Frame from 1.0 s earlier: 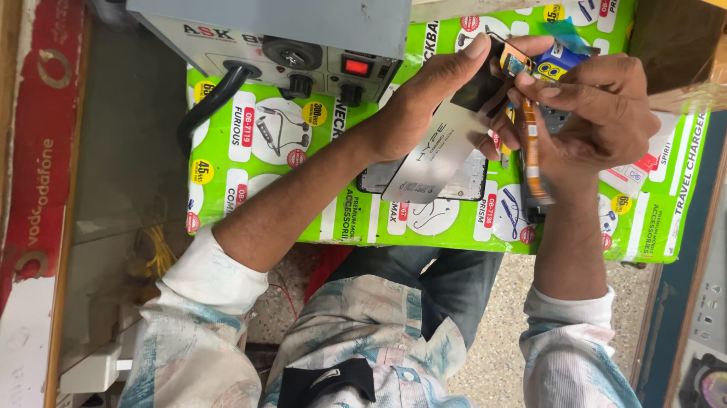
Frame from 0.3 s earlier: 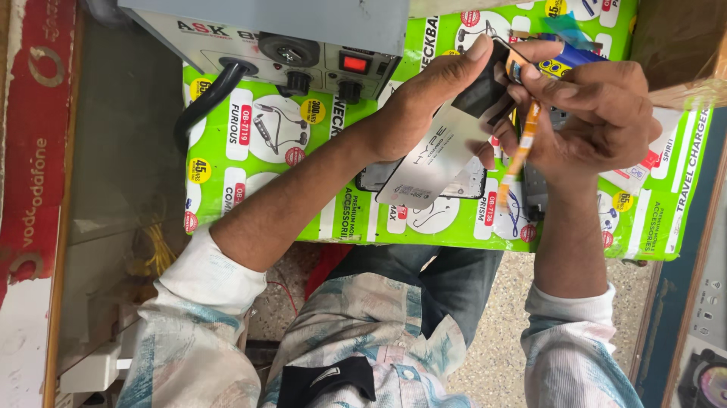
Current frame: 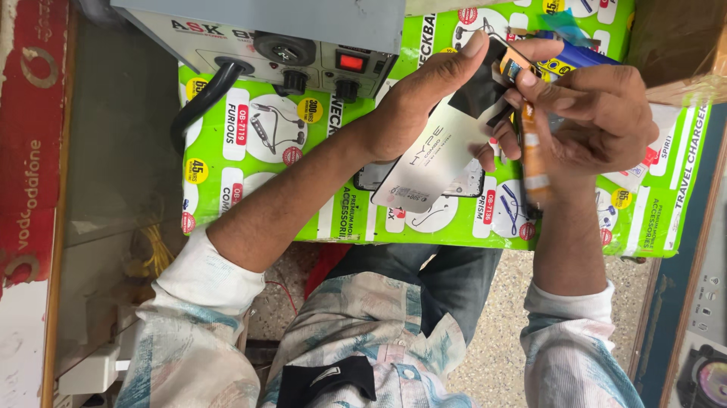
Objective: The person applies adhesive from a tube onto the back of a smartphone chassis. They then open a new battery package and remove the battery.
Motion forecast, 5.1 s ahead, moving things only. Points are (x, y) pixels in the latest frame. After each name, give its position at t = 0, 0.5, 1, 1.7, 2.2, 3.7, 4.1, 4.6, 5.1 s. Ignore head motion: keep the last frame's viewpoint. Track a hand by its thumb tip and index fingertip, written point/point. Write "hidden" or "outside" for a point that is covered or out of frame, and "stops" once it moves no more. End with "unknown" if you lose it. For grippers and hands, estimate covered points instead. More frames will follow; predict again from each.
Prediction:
phone display panel with orange flex cable: (445, 127) (448, 133) (447, 134) (452, 137) (453, 126) (447, 118) (435, 120) (431, 136) (418, 134)
left hand: (468, 38)/(540, 54) (475, 39)/(550, 58) (474, 45)/(548, 62) (479, 67)/(550, 64) (497, 87)/(538, 41) (459, 102)/(533, 48) (423, 100)/(510, 78) (441, 112)/(509, 89) (436, 108)/(480, 104)
right hand: (525, 76)/(546, 98) (521, 89)/(544, 105) (516, 94)/(540, 110) (516, 152)/(527, 112) (584, 74)/(606, 39) (455, 185)/(454, 127) (473, 140)/(464, 84) (650, 38)/outside (714, 106)/outside

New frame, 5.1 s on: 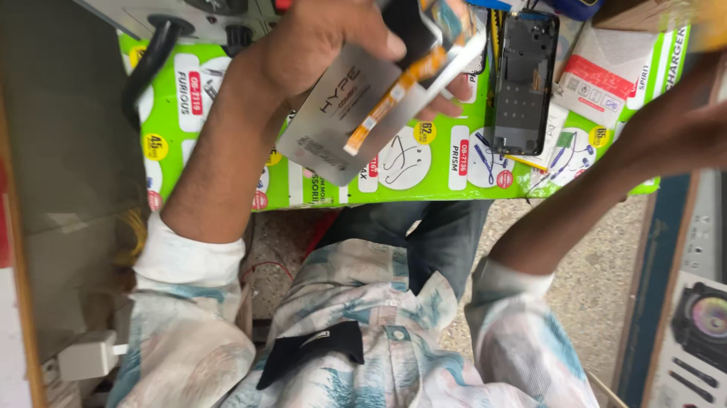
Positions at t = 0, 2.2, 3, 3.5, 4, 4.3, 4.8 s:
phone display panel with orange flex cable: (381, 85) (356, 136) stops
roll of clear tape: hidden outside outside (413, 10) (443, 53) (437, 58) (414, 62)
left hand: (394, 53)/(443, 45) outside (407, 8)/outside outside outside (483, 109)/outside (427, 56)/(442, 14)
right hand: (694, 28)/outside outside outside outside outside outside outside

